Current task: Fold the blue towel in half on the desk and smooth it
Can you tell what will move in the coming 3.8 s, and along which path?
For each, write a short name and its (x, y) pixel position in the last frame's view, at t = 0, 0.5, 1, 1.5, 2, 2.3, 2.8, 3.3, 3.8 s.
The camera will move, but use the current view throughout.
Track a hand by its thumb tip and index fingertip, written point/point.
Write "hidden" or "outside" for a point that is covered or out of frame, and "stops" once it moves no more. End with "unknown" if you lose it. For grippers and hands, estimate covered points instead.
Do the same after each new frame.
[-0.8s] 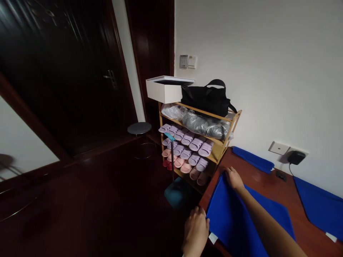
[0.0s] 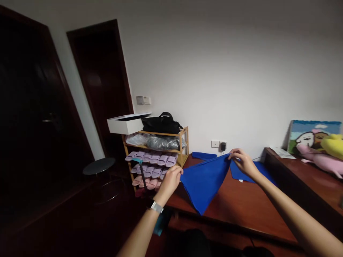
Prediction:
blue towel with white tag: (204, 182) (233, 211) (231, 211) (230, 221) (284, 213) (265, 196) (225, 195) stops
left hand: (178, 172)/(184, 175) (195, 163)/(201, 165) (190, 187)/(198, 186) (190, 187)/(195, 188) (245, 220)/(257, 226) (247, 205)/(252, 202) (201, 202)/(200, 205) (198, 204)/(199, 206) (207, 193)/(209, 192)
right hand: (232, 157)/(228, 159) (277, 179)/(265, 172) (280, 204)/(266, 194) (275, 212)/(262, 204) (307, 194)/(300, 186) (258, 161)/(252, 158) (213, 187)/(208, 181) (241, 208)/(243, 199) (238, 182)/(239, 177)

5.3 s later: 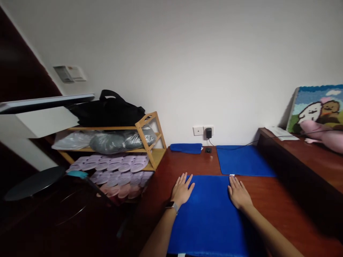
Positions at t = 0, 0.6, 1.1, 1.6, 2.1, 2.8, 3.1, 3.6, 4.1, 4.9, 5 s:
left hand: (194, 183)/(192, 174) (229, 187)/(226, 178) (197, 187)/(193, 177) (197, 187)/(192, 177) (204, 184)/(198, 175) (186, 206)/(182, 192) (187, 207)/(182, 193) (187, 207)/(182, 193) (238, 224)/(231, 204) (192, 224)/(186, 204) unknown
right hand: (229, 186)/(230, 177) (230, 185)/(230, 176) (230, 186)/(231, 177) (231, 194)/(233, 183) (234, 197)/(235, 186) (234, 199)/(234, 188) (235, 200)/(235, 188) (238, 222)/(241, 206) (240, 223)/(240, 206) (238, 216)/(239, 201) (236, 207)/(237, 194)

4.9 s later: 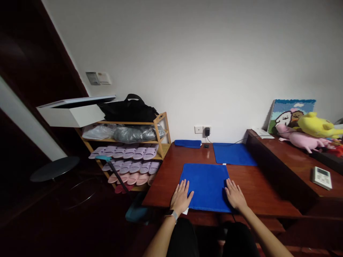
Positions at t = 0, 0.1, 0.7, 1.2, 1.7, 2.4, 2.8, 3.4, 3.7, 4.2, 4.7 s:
right hand: (226, 188)/(227, 180) (225, 182)/(226, 176) (224, 180)/(225, 174) unknown

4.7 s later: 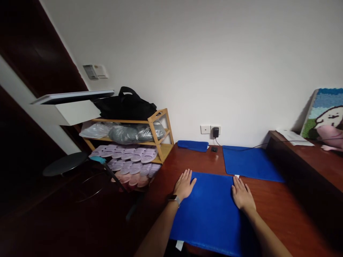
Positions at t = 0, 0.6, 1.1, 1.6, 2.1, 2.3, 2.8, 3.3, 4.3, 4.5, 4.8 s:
left hand: (195, 178)/(191, 170) (195, 178)/(192, 169) (229, 189)/(224, 177) (191, 194)/(186, 182) (189, 191)/(186, 182) (183, 185)/(183, 179) (218, 217)/(214, 198) (188, 212)/(183, 195) (258, 253)/(253, 223) (240, 252)/(237, 224) (192, 240)/(192, 216)

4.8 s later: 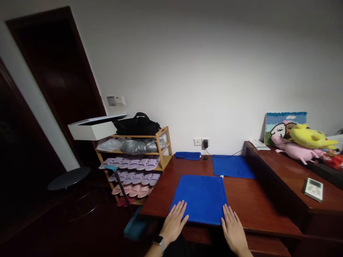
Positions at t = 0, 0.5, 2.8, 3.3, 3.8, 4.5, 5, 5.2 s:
left hand: (188, 217)/(188, 203) (180, 222)/(181, 206) (173, 229)/(182, 210) (174, 228)/(182, 211) (174, 224)/(181, 210) (210, 214)/(212, 202) (195, 210)/(192, 198) (180, 208)/(177, 198)

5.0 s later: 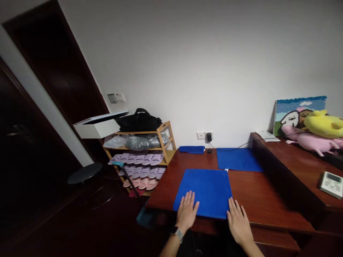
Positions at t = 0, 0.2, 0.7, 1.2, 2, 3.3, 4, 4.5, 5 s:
left hand: (198, 204)/(196, 192) (184, 202)/(180, 192) (183, 202)/(180, 192) (226, 194)/(223, 185) (189, 187)/(185, 180) (190, 179)/(185, 174) (193, 178)/(188, 172) (205, 174)/(202, 170) (186, 174)/(184, 169)
right hand: (228, 212)/(228, 200) (228, 212)/(229, 200) (226, 197)/(229, 189) (227, 200)/(227, 190) (225, 193)/(227, 186) (223, 186)/(226, 179) (220, 177)/(223, 171) (221, 176)/(223, 171) (213, 177)/(216, 171)

